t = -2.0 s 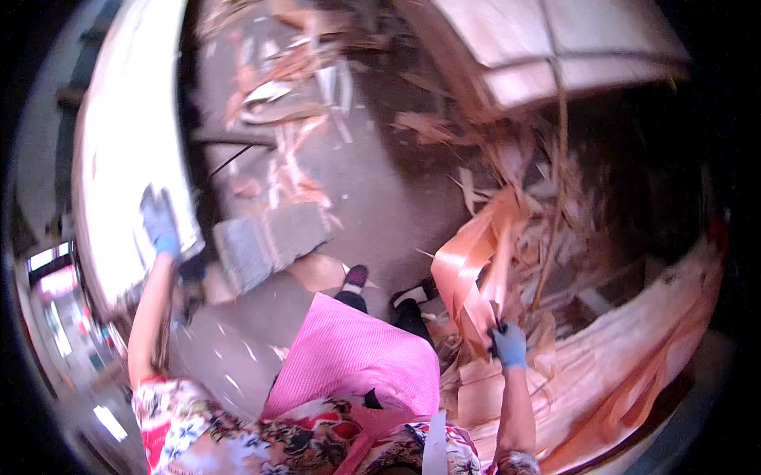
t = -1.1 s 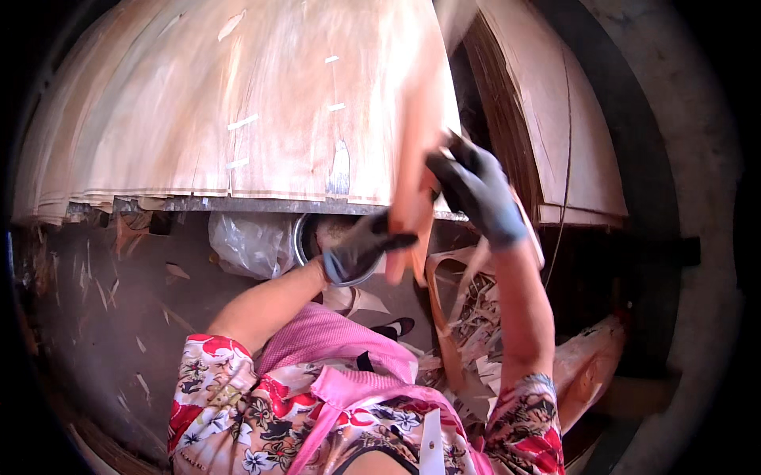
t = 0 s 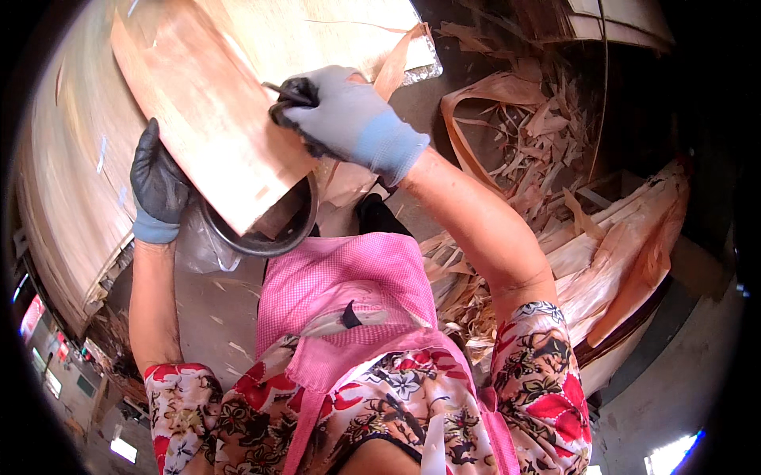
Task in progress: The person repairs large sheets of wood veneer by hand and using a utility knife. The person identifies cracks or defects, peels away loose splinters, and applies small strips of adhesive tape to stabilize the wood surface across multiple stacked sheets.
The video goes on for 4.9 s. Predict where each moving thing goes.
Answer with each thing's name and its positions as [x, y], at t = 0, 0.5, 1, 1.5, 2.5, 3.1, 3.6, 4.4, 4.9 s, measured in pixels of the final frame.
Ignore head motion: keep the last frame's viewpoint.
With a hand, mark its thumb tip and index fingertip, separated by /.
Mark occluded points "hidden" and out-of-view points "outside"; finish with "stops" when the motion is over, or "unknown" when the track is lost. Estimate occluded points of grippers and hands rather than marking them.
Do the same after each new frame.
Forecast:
wide forked veneer piece: [208, 119] [213, 124] [237, 104] [165, 120] [107, 108] [113, 113] [104, 137] stops
black utility knife: [289, 94] [242, 184] [333, 160] [397, 126] [429, 262] [385, 262] [377, 271] [333, 309] [333, 276]
narrow veneer strip: [395, 65] [154, 205] [346, 109] [399, 85] [398, 292] [423, 278] stops
left hand: [144, 133]/[173, 103] [147, 131]/[196, 106] [185, 147]/[197, 134] [132, 139]/[155, 118] [88, 136]/[109, 123] [91, 131]/[108, 122] [77, 144]/[61, 130] [231, 117]/[242, 74] [172, 107]/[167, 67]
right hand: [281, 111]/[293, 115] [214, 208]/[234, 202] [316, 165]/[321, 159] [373, 119]/[388, 110] [426, 259]/[428, 258] [381, 264]/[386, 259] [372, 274]/[379, 266] [329, 312]/[337, 304] [330, 279]/[334, 276]

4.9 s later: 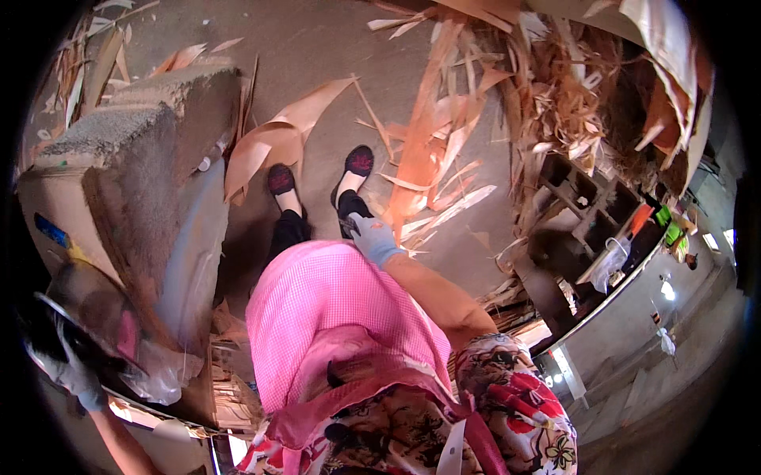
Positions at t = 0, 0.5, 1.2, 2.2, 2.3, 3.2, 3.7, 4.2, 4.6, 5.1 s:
black utility knife: [352, 224] [278, 131] [285, 129] hidden hidden hidden hidden [88, 351] [35, 303] [28, 281]
tapered veneer scrap: [277, 137] [258, 137] [249, 139] hidden hidden hidden [90, 413] [88, 416] [49, 368] hidden
long curved veneer offcut: hidden hidden hidden hidden hidden hidden outside [223, 66] stops
right hand: [351, 231]/[353, 222] [277, 138]/[279, 117] [286, 138]/[280, 120] unknown

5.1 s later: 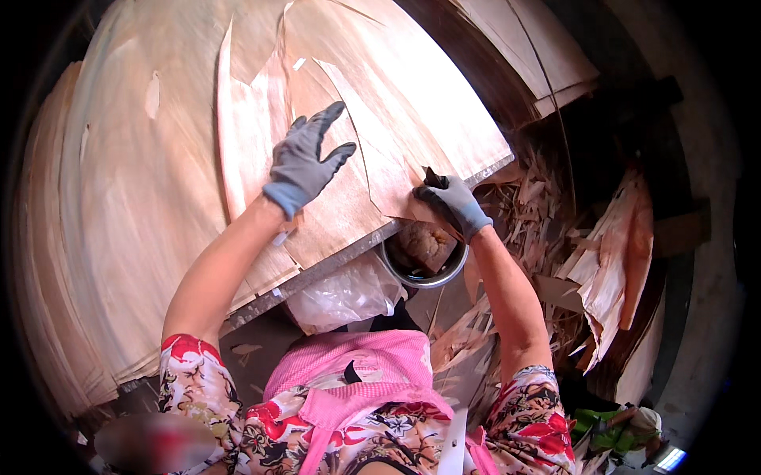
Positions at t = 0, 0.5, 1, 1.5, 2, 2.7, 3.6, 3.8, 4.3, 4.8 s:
black utility knife: [434, 179] [439, 185] [426, 163] [383, 142] [381, 167] [415, 160] [420, 179] [447, 215] [438, 119] [457, 132]
tapered veneer scrap: [384, 164] [391, 178] [394, 179] [378, 181] [371, 175] [398, 182] [396, 186] [398, 184] [394, 189] [376, 178]
left hand: [349, 146]/[340, 104] [374, 147]/[371, 101] [369, 146]/[366, 97] [363, 139]/[367, 99] [362, 140]/[367, 98] [382, 154]/[371, 94] [382, 155]/[372, 96] [382, 155]/[372, 98] [375, 156]/[368, 104] [349, 127]/[358, 114]
right hand: [420, 190]/[425, 198] [421, 193]/[429, 200] [424, 171]/[420, 158] [385, 155]/[390, 137] [395, 191]/[391, 155] [433, 185]/[418, 149] [447, 198]/[422, 166] [470, 238]/[449, 210] [437, 146]/[441, 115] [392, 184]/[388, 174]

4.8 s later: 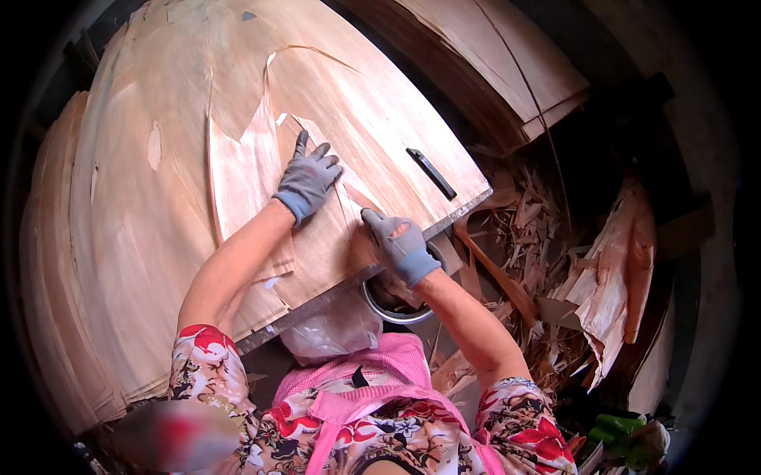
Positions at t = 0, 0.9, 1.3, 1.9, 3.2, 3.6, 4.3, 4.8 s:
tapered veneer scrap: [359, 223] [366, 224] [380, 232] stops
thin veneer sliver: [327, 152] [312, 186] [328, 392] hidden hidden hidden hidden hidden
left hand: [332, 175]/[341, 162] [260, 197]/[271, 182] [285, 376]/[291, 355] [357, 473]/[407, 445] [336, 192]/[336, 201] [337, 204]/[334, 214] [353, 208]/[355, 212] [358, 206]/[356, 212]
right hand: [372, 229]/[369, 220] [370, 222]/[372, 217] [370, 211]/[365, 203] [366, 210]/[356, 195] [363, 208]/[351, 180] [354, 211]/[341, 192] [401, 238]/[395, 211] [437, 269]/[442, 241]

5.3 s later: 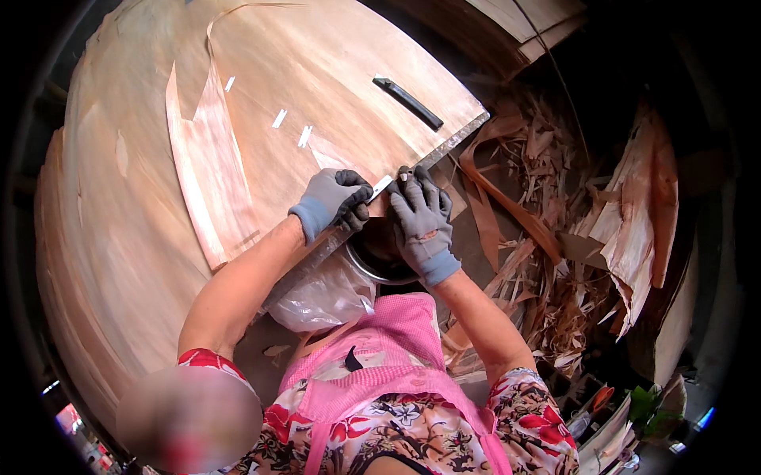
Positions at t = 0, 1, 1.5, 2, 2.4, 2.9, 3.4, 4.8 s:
black utility knife: [408, 103] [408, 103] [425, 77] [388, 194] [368, 201] [383, 187] [410, 179] [454, 234]
left hand: [368, 188]/[370, 192] [289, 250]/[283, 219] [372, 174]/[351, 130] [358, 184]/[345, 140] [362, 172]/[350, 134] [367, 166]/[354, 132] [375, 180]/[345, 133] [319, 305]/[313, 293]
right hand: [400, 213]/[394, 182] [417, 137]/[408, 109] [430, 77]/[423, 78] [415, 194]/[388, 185] [398, 196]/[365, 204] [409, 184]/[378, 193] [439, 162]/[410, 167] [454, 239]/[451, 226]

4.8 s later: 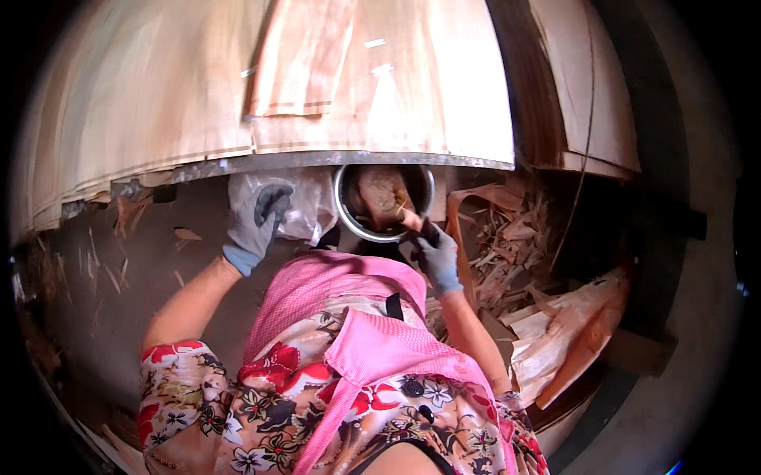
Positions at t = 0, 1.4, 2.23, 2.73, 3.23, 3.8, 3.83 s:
black utility knife: [419, 235] [431, 283] [427, 294] [442, 235] [451, 238] [413, 215] [413, 215]
long white tape strip: hidden [392, 280] [403, 263] [416, 232] [428, 204] [387, 201] [387, 202]
left hand: [282, 202]/[285, 188] [366, 255]/[378, 227] [398, 287]/[402, 273] [373, 236]/[390, 241] [383, 207]/[378, 205] [368, 208]/[359, 201] [366, 210]/[357, 203]
right hand: [418, 238]/[422, 228] [425, 301]/[421, 280] [424, 298]/[413, 285] [435, 243]/[437, 208] [445, 243]/[452, 212] [402, 212]/[403, 198] [401, 211]/[403, 198]

